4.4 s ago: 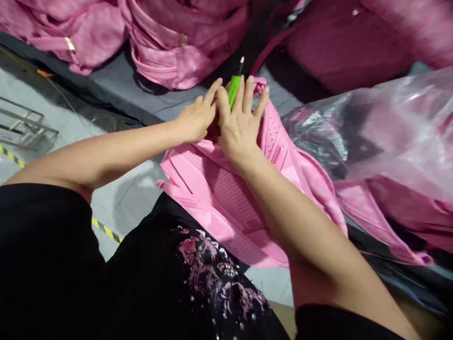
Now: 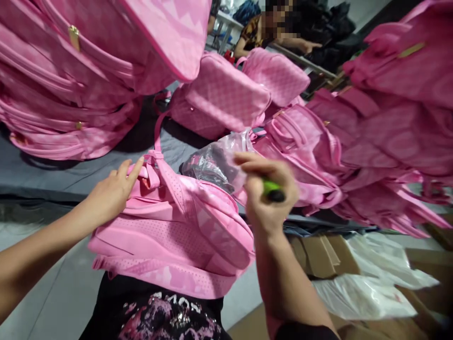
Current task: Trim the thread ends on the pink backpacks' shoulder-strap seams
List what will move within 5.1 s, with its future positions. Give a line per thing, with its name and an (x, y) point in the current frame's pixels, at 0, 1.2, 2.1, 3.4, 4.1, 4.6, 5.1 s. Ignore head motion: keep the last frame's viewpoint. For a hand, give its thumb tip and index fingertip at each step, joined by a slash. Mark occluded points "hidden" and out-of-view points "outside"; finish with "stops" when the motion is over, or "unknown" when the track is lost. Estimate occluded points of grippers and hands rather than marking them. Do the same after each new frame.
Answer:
green thread trimmer pen: (272, 190) (247, 160) (267, 160) (154, 210) (120, 211) (124, 219) (118, 207)
pink backpack: (177, 230) (183, 232) (178, 239) (175, 247) (168, 248) (170, 247) (168, 244)
black card tag: hidden hidden (250, 161) (141, 209) hidden hidden hidden
left hand: (126, 190)/(141, 162) (124, 192)/(139, 163) (125, 195)/(139, 163) (127, 223)/(115, 192) (118, 223)/(111, 195) stops
right hand: (242, 173)/(233, 166) (240, 166)/(237, 167) (249, 166)/(257, 166) (157, 206)/(154, 210) (104, 216)/(124, 213) (121, 218)/(121, 214) (105, 214)/(122, 212)

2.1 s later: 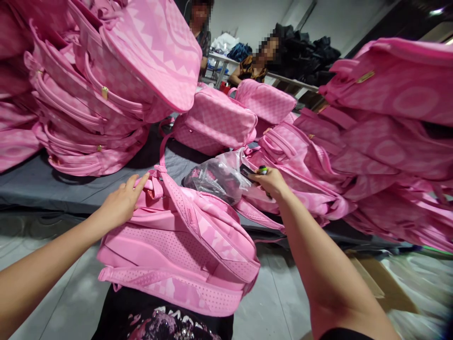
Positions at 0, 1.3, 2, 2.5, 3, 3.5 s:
green thread trimmer pen: (263, 171) (159, 216) (129, 216) (132, 224) (128, 212) (182, 222)
pink backpack: (180, 246) (177, 251) (170, 252) (172, 252) (171, 249) (177, 258)
black card tag: (247, 172) (148, 214) hidden hidden hidden hidden
left hand: (134, 203)/(147, 175) (134, 228)/(126, 200) (127, 228)/(123, 203) (128, 227)/(123, 203) (127, 227)/(122, 202) (147, 232)/(144, 203)
right hand: (246, 176)/(254, 176) (161, 212)/(158, 216) (116, 220)/(133, 218) (130, 222)/(130, 219) (117, 218)/(131, 217) (178, 228)/(179, 236)

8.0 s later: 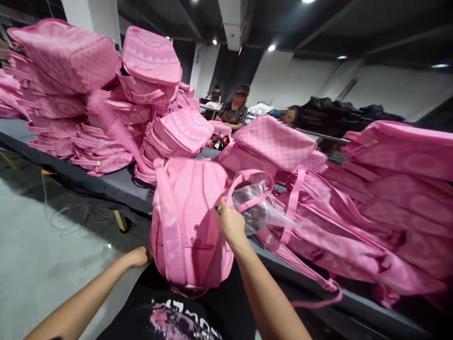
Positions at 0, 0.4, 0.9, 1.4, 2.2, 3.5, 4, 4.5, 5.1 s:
green thread trimmer pen: (219, 209) (234, 247) (245, 222) (237, 219) (241, 207) (236, 206) (241, 209) (240, 219) (218, 231)
pink backpack: (190, 222) (193, 219) (195, 216) (195, 212) (193, 203) (193, 205) (196, 218) (219, 240) (217, 251)
left hand: (159, 233)/(155, 236) (215, 206)/(218, 205) (226, 208)/(220, 206) (219, 186)/(214, 181) (222, 210)/(216, 202) (220, 210)/(215, 206) (222, 204)/(217, 197) (226, 219)/(220, 217) (204, 206)/(212, 186)
right hand: (220, 211)/(222, 199) (231, 244)/(228, 221) (245, 206)/(233, 205) (231, 210)/(232, 210) (233, 198)/(232, 206) (226, 200)/(227, 206) (232, 199)/(232, 202) (228, 211)/(227, 203) (207, 225)/(206, 217)

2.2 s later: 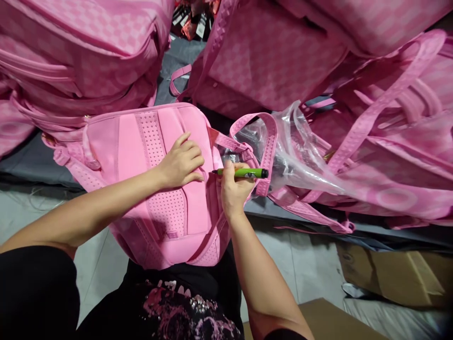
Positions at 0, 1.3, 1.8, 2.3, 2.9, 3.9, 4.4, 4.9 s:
green thread trimmer pen: (242, 173) (233, 172) (244, 188) (243, 243) (198, 256) (209, 204) (199, 199) (196, 199)
pink backpack: (156, 184) (160, 183) (163, 214) (201, 269) (205, 252) (192, 228) (188, 224) (187, 224)
left hand: (209, 181)/(198, 166) (206, 180)/(198, 170) (206, 179)/(195, 163) (212, 227)/(201, 216) (177, 184)/(183, 144) (183, 176)/(197, 141) (183, 171)/(196, 143) (182, 170)/(196, 146)
right hand: (227, 159)/(226, 169) (214, 163)/(216, 171) (224, 173)/(225, 170) (215, 226)/(211, 203) (179, 243)/(173, 231) (195, 202)/(192, 201) (186, 199)/(184, 193) (181, 198)/(182, 193)

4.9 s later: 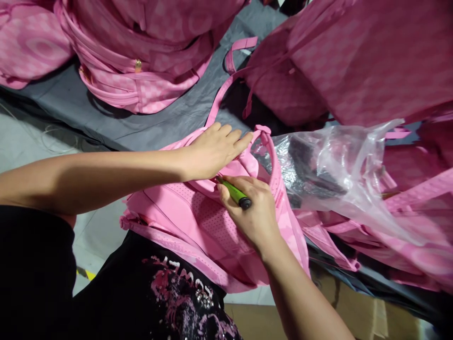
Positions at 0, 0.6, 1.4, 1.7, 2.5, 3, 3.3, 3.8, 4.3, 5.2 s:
green thread trimmer pen: (235, 193) (213, 187) (212, 187) (202, 181) (199, 177) (208, 173) (411, 175) (342, 172) (349, 173) outside
pink backpack: (212, 212) (221, 222) (227, 222) (227, 219) (220, 216) (195, 210) (196, 210) (204, 214) (208, 222) (222, 246)
left hand: (228, 157)/(252, 135) (186, 165)/(229, 126) (175, 155)/(223, 132) (179, 158)/(222, 132) (178, 153)/(220, 132) (178, 149)/(214, 130) (179, 145)/(215, 132) (174, 146)/(218, 133) unknown
right hand: (220, 187)/(219, 181) (201, 181)/(199, 172) (196, 182)/(194, 171) (188, 176)/(186, 166) (185, 174)/(181, 166) (193, 169)/(188, 167) (389, 185)/(382, 174) (331, 178)/(323, 181) (335, 180)/(325, 175) outside/(426, 239)

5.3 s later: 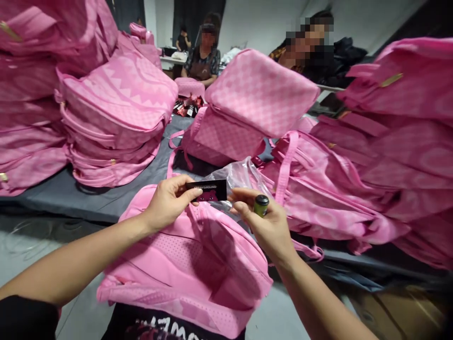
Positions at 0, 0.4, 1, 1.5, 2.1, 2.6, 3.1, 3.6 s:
green thread trimmer pen: (260, 205) (201, 213) (173, 202) (161, 211) (181, 214) (239, 309) hidden (339, 165)
pink backpack: (188, 260) (188, 260) (189, 254) (186, 251) (185, 250) (189, 239) hidden (275, 14)
black card tag: (207, 191) (185, 206) (162, 207) hidden hidden hidden hidden hidden
left hand: (205, 191)/(200, 195) (178, 204)/(183, 204) (146, 225)/(133, 194) (147, 224)/(130, 194) (141, 218)/(132, 199) (98, 251)/(136, 212) unknown
right hand: (229, 202)/(227, 196) (201, 204)/(189, 204) (176, 203)/(170, 204) (157, 212)/(159, 213) (186, 212)/(185, 217) (227, 336)/(213, 291) unknown

